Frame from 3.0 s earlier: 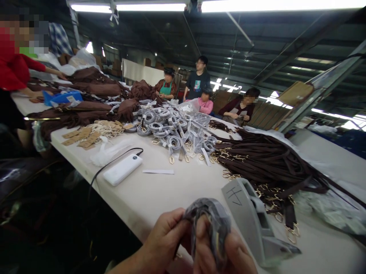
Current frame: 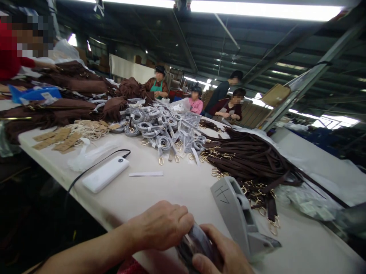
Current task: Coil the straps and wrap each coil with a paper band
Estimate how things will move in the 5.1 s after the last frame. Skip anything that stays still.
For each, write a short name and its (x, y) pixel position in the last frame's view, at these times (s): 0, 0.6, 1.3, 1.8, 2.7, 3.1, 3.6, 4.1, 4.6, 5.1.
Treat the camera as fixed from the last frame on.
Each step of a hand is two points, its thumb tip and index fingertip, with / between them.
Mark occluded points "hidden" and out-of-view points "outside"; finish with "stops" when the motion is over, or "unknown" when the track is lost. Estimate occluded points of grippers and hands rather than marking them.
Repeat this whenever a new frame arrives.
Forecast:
brown strap in clear plastic sleeve: (196, 245) (193, 219) (187, 207) (169, 183) (195, 187) (196, 184) (193, 184) (192, 181) (187, 180) (186, 183)
paper band: hidden hidden (203, 231) (203, 231) (214, 209) (211, 198) (202, 197) (202, 186) (194, 182) (191, 186)
left hand: (183, 227)/(183, 229) (186, 205)/(187, 208) (186, 189)/(188, 202) (164, 176)/(172, 177) (193, 191)/(189, 196) (192, 193)/(189, 196) (189, 194)/(189, 196) (189, 186)/(187, 190) (188, 177)/(183, 181) (185, 177)/(181, 181)

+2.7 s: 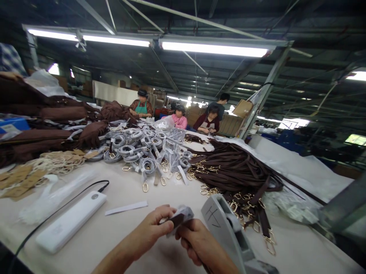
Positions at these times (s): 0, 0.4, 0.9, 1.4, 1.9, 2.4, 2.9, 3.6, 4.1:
brown strap in clear plastic sleeve: (180, 218) (181, 214) (178, 214) (176, 210) (171, 211) (169, 215) (176, 217) (176, 221) (177, 222)
paper band: (196, 251) (191, 236) (182, 236) (180, 223) (170, 219) (169, 223) (170, 207) (180, 216) (183, 217)
left hand: (176, 226)/(173, 232) (177, 227)/(175, 231) (174, 228)/(175, 230) (174, 217)/(172, 223) (170, 207)/(167, 213) (167, 209)/(165, 214) (173, 228)/(169, 229) (178, 231)/(177, 233) (175, 236)/(177, 231)
right hand: (176, 223)/(177, 237) (176, 217)/(181, 228) (174, 225)/(174, 220) (182, 223)/(180, 220) (185, 244)/(177, 220) (184, 245)/(171, 224) (182, 226)/(177, 228) (183, 225)/(188, 231) (182, 225)/(185, 214)

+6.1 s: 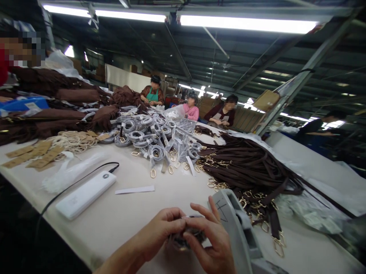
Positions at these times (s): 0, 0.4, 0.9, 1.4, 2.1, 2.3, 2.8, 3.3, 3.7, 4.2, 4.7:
brown strap in clear plastic sleeve: (186, 236) (194, 220) (197, 212) (201, 215) (198, 210) (198, 208) (198, 219) (205, 219) (202, 217) (210, 224) (214, 227)
paper band: (186, 221) (191, 217) (193, 218) (196, 220) (196, 213) (196, 213) (194, 216) (201, 221) (199, 218) (202, 224) (208, 235)
piece of clear tape: hidden hidden hidden hidden hidden (287, 267) outside (205, 227) hidden hidden hidden
left hand: (190, 225)/(187, 227) (197, 220)/(193, 223) (199, 220)/(194, 222) (200, 220)/(196, 224) (200, 217)/(198, 218) (201, 216)/(198, 215) (201, 212)/(197, 215) (206, 226)/(205, 228) (204, 227)/(203, 227) (203, 224)/(205, 230) (208, 235)/(211, 244)
right hand: (189, 232)/(186, 224) (198, 232)/(199, 213) (198, 224)/(187, 235) (200, 229)/(197, 241) (267, 242)/(271, 257) (287, 258)/(292, 271) outside (204, 229)/(205, 246) (203, 224)/(202, 241) (202, 232)/(203, 222) (206, 232)/(208, 221)

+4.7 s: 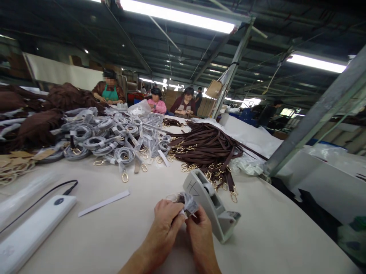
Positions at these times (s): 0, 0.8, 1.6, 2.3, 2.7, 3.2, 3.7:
brown strap in clear plastic sleeve: (187, 205) (187, 207) (186, 207) (189, 204) (188, 205) (187, 204) (151, 217)
left hand: (183, 214)/(186, 221) (183, 223)/(185, 206) (183, 224)/(184, 211) (178, 211)/(182, 213) (176, 209)/(181, 218) (175, 224)/(181, 217) (110, 231)/(122, 228)
right hand: (181, 213)/(183, 203) (184, 218)/(181, 210) (186, 220)/(183, 206) (185, 214)/(182, 206) (183, 216)/(179, 205) (175, 217)/(172, 211) (160, 233)/(154, 223)

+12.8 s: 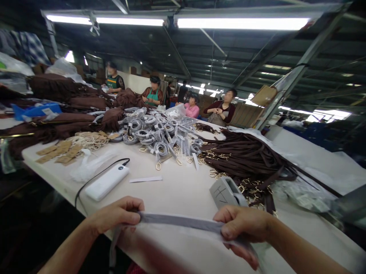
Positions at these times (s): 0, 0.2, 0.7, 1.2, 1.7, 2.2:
brown strap in clear plastic sleeve: (178, 221) (171, 200) (181, 218) (176, 222) (181, 229) (184, 185)
left hand: (139, 222)/(139, 221) (132, 211)/(135, 213) (158, 214)/(171, 212) (156, 215)/(169, 204) (163, 216)/(167, 224) (176, 207)/(178, 216)
right hand: (227, 234)/(227, 248) (216, 218)/(215, 227) (185, 220)/(185, 232) (189, 230)/(188, 248) (195, 233)/(193, 257) (197, 188)/(191, 196)

